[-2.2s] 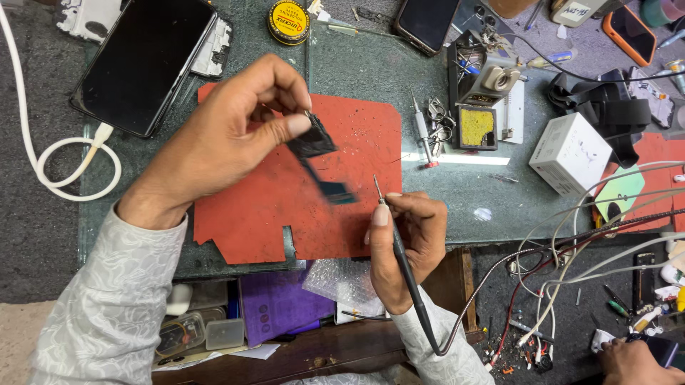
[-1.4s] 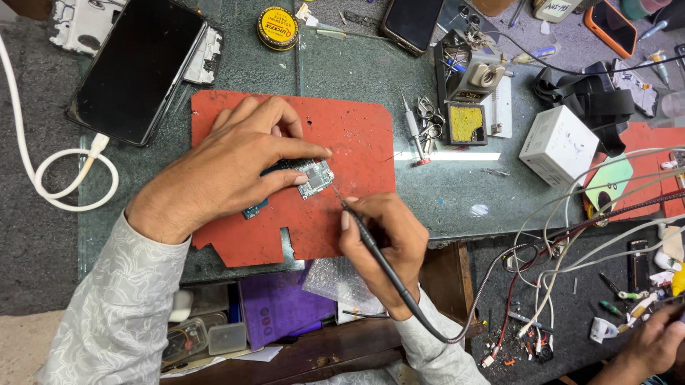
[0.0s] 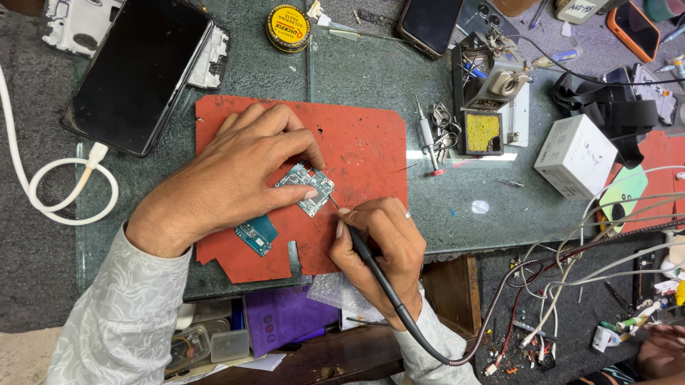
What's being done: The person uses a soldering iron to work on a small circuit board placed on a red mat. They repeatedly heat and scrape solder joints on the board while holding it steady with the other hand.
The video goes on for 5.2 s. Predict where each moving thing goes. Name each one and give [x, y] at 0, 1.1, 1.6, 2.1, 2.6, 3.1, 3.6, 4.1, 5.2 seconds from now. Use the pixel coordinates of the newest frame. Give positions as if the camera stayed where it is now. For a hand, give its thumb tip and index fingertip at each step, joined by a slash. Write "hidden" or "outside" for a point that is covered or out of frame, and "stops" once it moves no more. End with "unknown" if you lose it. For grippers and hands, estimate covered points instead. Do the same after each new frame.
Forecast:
right hand: [341, 226]/[346, 220] [342, 223]/[349, 219] [338, 225]/[347, 222] [337, 230]/[345, 225] [337, 231]/[344, 226] [334, 233]/[337, 228] [335, 232]/[338, 229] stops

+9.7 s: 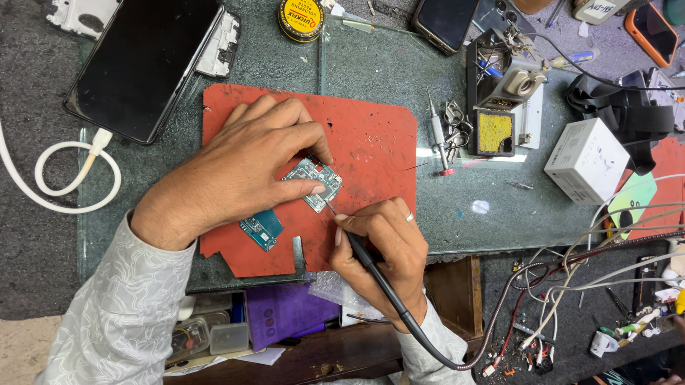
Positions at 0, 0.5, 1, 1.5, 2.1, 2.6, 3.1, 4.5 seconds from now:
black corded soldering iron: [379, 278] [379, 277] [379, 277] [379, 279] [378, 279] [377, 279] [375, 282] [416, 271]
left hand: [325, 195]/[317, 174] [323, 195]/[316, 172] [327, 195]/[319, 172] [324, 194]/[319, 171] [323, 194]/[319, 171] [322, 197]/[319, 173] [322, 196]/[319, 172] [319, 188]/[310, 162]
right hand: [340, 230]/[345, 228] [341, 229]/[348, 227] [340, 229]/[347, 229] [339, 231]/[344, 229] [336, 233]/[339, 228] [338, 236]/[340, 227] [334, 236]/[336, 229] [361, 218]/[366, 217]

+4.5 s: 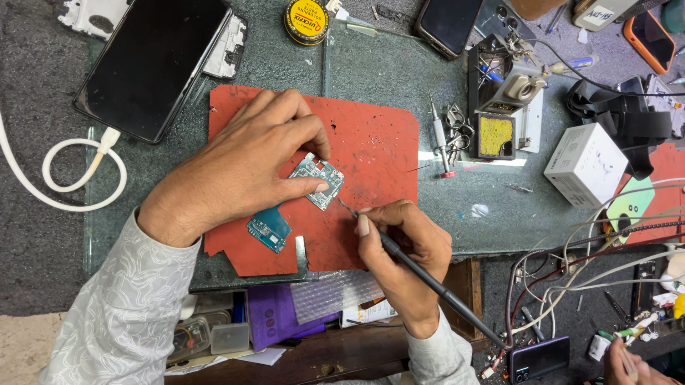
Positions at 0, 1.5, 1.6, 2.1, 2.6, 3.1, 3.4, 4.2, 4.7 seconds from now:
small blue-green circuit board: [308, 176] [302, 201] stops
black corded soldering iron: [417, 271] [394, 273] [394, 275] [389, 272] [389, 271] [385, 270] [384, 269] [408, 266] [426, 276]
left hand: [322, 189]/[313, 163] [320, 187]/[299, 163] [319, 187]/[298, 165] [319, 187]/[298, 163] [319, 186]/[298, 164] [319, 186]/[298, 164] stops
right hand: [363, 218]/[368, 217] [342, 221]/[355, 221] [341, 222]/[354, 223] [340, 221]/[352, 220] [337, 222]/[348, 220] [332, 224]/[344, 224] [332, 224]/[344, 225] [360, 209]/[368, 204] [368, 221]/[378, 220]

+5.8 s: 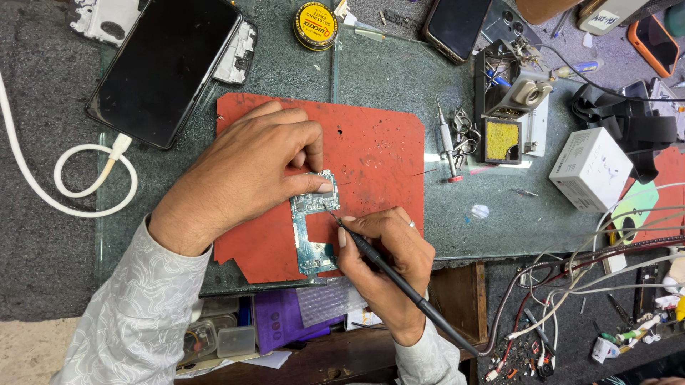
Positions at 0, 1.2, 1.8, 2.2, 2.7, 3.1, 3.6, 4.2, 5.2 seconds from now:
small blue-green circuit board: [308, 205] [310, 205] [309, 206] [309, 205] [307, 205] [287, 204] [275, 216] [338, 222] [340, 213]
black corded soldering iron: [397, 279] [399, 277] [398, 278] [407, 280] [441, 276] [463, 273] [455, 287] [426, 286] [407, 288]
left hand: [325, 190]/[304, 169] [325, 190]/[304, 171] [328, 192]/[305, 170] [325, 190]/[303, 170] [281, 219]/[326, 179] [279, 237]/[294, 172] [268, 248]/[256, 183] [349, 253]/[301, 221] [326, 249]/[314, 197]
right hand: [342, 232]/[349, 226] [341, 229]/[349, 220] [340, 229]/[347, 220] [353, 227]/[362, 224] [399, 225]/[404, 219] [420, 230]/[422, 216] [406, 251]/[403, 232] [368, 241]/[372, 231] [357, 244]/[366, 232]

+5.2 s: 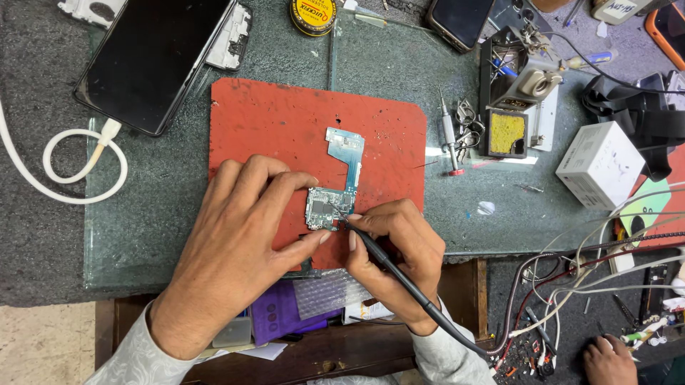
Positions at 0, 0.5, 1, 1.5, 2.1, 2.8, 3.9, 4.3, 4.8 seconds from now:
black corded soldering iron: [404, 280] [396, 274] [394, 273] [395, 273] [392, 273] [395, 275] [396, 274] [423, 275] [419, 273]
right hand: [353, 234]/[362, 222] [350, 231]/[354, 216] [349, 230]/[354, 215] [349, 229]/[354, 216] [346, 229]/[352, 215] [349, 230]/[355, 218] [348, 231]/[353, 216] [372, 219]/[378, 215] [361, 225]/[369, 216]

